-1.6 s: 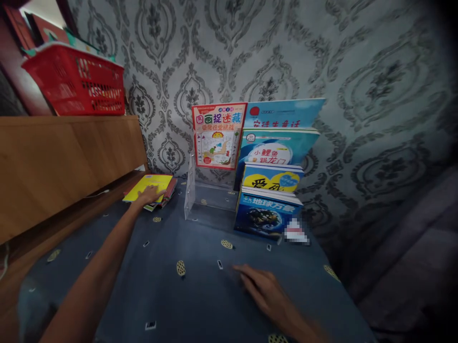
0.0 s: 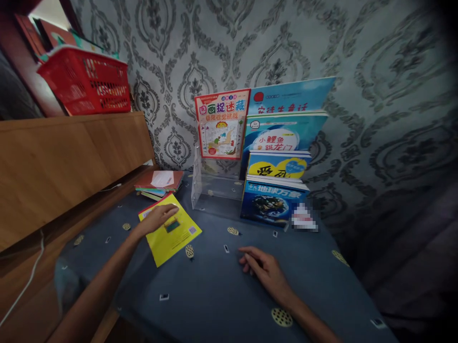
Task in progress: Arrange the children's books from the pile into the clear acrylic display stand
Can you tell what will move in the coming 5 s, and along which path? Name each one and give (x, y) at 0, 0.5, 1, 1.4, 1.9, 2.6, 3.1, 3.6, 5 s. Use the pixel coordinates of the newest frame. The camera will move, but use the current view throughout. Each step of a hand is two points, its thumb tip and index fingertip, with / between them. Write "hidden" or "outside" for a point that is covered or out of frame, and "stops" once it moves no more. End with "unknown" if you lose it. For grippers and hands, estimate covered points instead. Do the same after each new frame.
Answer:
yellow math workbook: (169, 228) (182, 238) (252, 270) (286, 284) (292, 285) (282, 285) (278, 293) (287, 295) (288, 292)
left hand: (175, 210)/(176, 211) (163, 223)/(160, 218) (203, 257)/(200, 248) (231, 252)/(231, 251) (237, 253)/(241, 245) (230, 252)/(229, 239) (245, 298)/(249, 275) (250, 248)/(246, 242) (242, 261)/(245, 249)
right hand: (242, 252)/(235, 253) (244, 252)/(236, 251) (246, 265)/(235, 259) (243, 266)/(234, 257) (267, 269)/(266, 249) (288, 273)/(287, 254) (297, 287)/(297, 267) outside (283, 260)/(284, 242)

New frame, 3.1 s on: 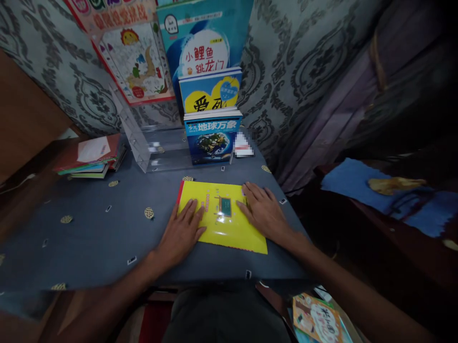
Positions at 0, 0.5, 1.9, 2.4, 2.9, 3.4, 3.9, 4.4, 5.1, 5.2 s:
yellow math workbook: (219, 214) (226, 212) (226, 212) (223, 210) (223, 211) (223, 211) (221, 212) (212, 215) stops
left hand: (203, 226)/(205, 208) (204, 188)/(201, 184) (198, 201)/(200, 190) (198, 201)/(199, 191) (198, 201)/(199, 190) (198, 201)/(200, 191) (198, 199)/(201, 192) (199, 206)/(203, 195) (198, 211)/(203, 197) (199, 212)/(205, 199)
right hand: (239, 201)/(240, 187) (256, 245)/(254, 232) (230, 186)/(230, 172) (233, 224)/(227, 200) (196, 287)/(187, 247) (223, 285)/(211, 250) (230, 265)/(228, 236) (207, 221)/(202, 203) (212, 187)/(208, 173) (214, 189)/(212, 175)

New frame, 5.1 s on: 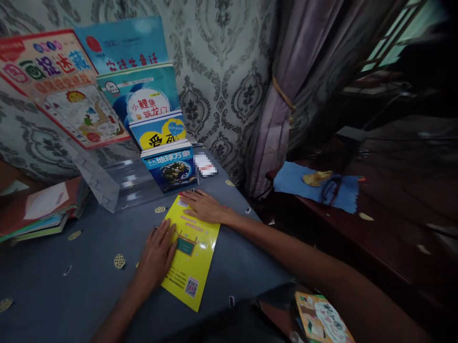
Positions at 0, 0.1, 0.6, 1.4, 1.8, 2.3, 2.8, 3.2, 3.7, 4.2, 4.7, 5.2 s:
yellow math workbook: (187, 244) (187, 247) (193, 252) (199, 262) (196, 257) (166, 223) (188, 235) (191, 235) (192, 238) (193, 240) (192, 238) (191, 237)
left hand: (173, 243)/(177, 226) (174, 243)/(179, 227) (177, 246)/(181, 232) (176, 247)/(179, 236) (165, 242)/(173, 239) (97, 219)/(133, 207) (157, 226)/(155, 213) (159, 221)/(162, 215) (160, 225)/(165, 214) (162, 222)/(164, 212) (179, 213)/(183, 208) (184, 211)/(189, 203)
right hand: (184, 212)/(179, 199) (186, 215)/(183, 200) (196, 225)/(194, 208) (196, 324)/(179, 280) (176, 317)/(166, 297) (172, 208)/(165, 226) (192, 194)/(194, 196) (198, 198)/(197, 189) (153, 229)/(151, 213) (181, 213)/(178, 198) (188, 207)/(185, 195) (192, 228)/(186, 210)

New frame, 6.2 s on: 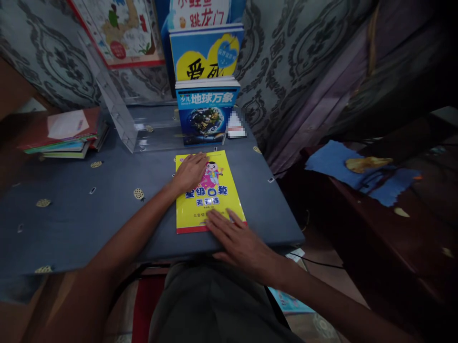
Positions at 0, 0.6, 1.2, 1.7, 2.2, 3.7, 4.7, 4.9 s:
yellow math workbook: (208, 190) (191, 192) (193, 192) (185, 191) (187, 191) (183, 190) (165, 187) (164, 189)
left hand: (206, 166)/(209, 159) (198, 160)/(208, 160) (200, 158)/(206, 159) (203, 161)/(208, 162) (197, 157)/(200, 158) (225, 179)/(221, 168) (190, 205)/(195, 199) (189, 208)/(194, 202)
right hand: (212, 253)/(201, 222) (216, 251)/(203, 231) (222, 163)/(216, 157) (226, 165)/(218, 163) (225, 163)/(220, 161) (226, 162)/(219, 159) (199, 200)/(201, 202) (200, 201)/(201, 204)

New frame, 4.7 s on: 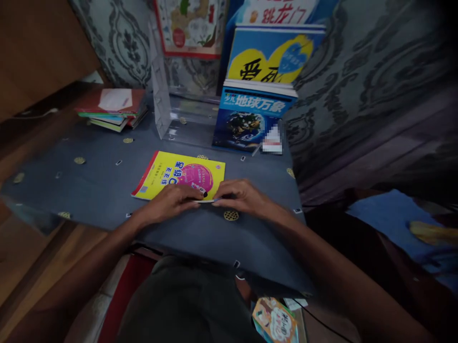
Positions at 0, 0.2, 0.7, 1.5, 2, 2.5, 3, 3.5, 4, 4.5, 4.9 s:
yellow math workbook: (182, 179) (180, 181) (181, 182) (221, 191) (221, 196) (221, 196) (221, 196) (220, 195) (218, 197) (216, 197) (216, 204)
left hand: (200, 205)/(207, 201) (199, 207)/(205, 203) (198, 209)/(202, 203) (197, 195)/(203, 191) (195, 197)/(203, 193) (194, 197)/(203, 193) (196, 199)/(204, 193) (202, 200)/(208, 191) (216, 181)/(220, 170) (219, 166)/(216, 159) (213, 167)/(213, 160)
right hand: (212, 204)/(212, 206) (212, 205)/(212, 208) (210, 204)/(213, 209) (273, 197)/(255, 187) (203, 249)/(199, 238) (204, 237)/(205, 243) (204, 237)/(205, 210) (203, 246)/(213, 202) (241, 195)/(250, 178) (245, 190)/(255, 175) (247, 188)/(252, 172)

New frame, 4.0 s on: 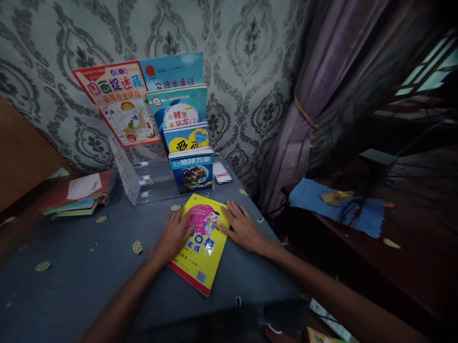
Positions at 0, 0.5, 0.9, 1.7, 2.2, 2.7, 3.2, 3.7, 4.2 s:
yellow math workbook: (200, 239) (198, 240) (200, 247) (204, 238) (202, 234) (190, 234) (185, 209) (187, 202) (188, 200)
left hand: (192, 225)/(192, 214) (190, 211)/(186, 205) (186, 214)/(185, 207) (184, 205)/(179, 206) (177, 199)/(182, 208) (164, 193)/(174, 204) (151, 188)/(162, 191) (178, 217)/(173, 207) (183, 220)/(180, 212)
right hand: (216, 229)/(218, 210) (218, 223)/(221, 206) (218, 220)/(218, 205) (209, 204)/(210, 191) (212, 193)/(209, 201) (199, 216)/(195, 209) (206, 208)/(197, 197) (205, 215)/(207, 206) (206, 215)/(210, 214)

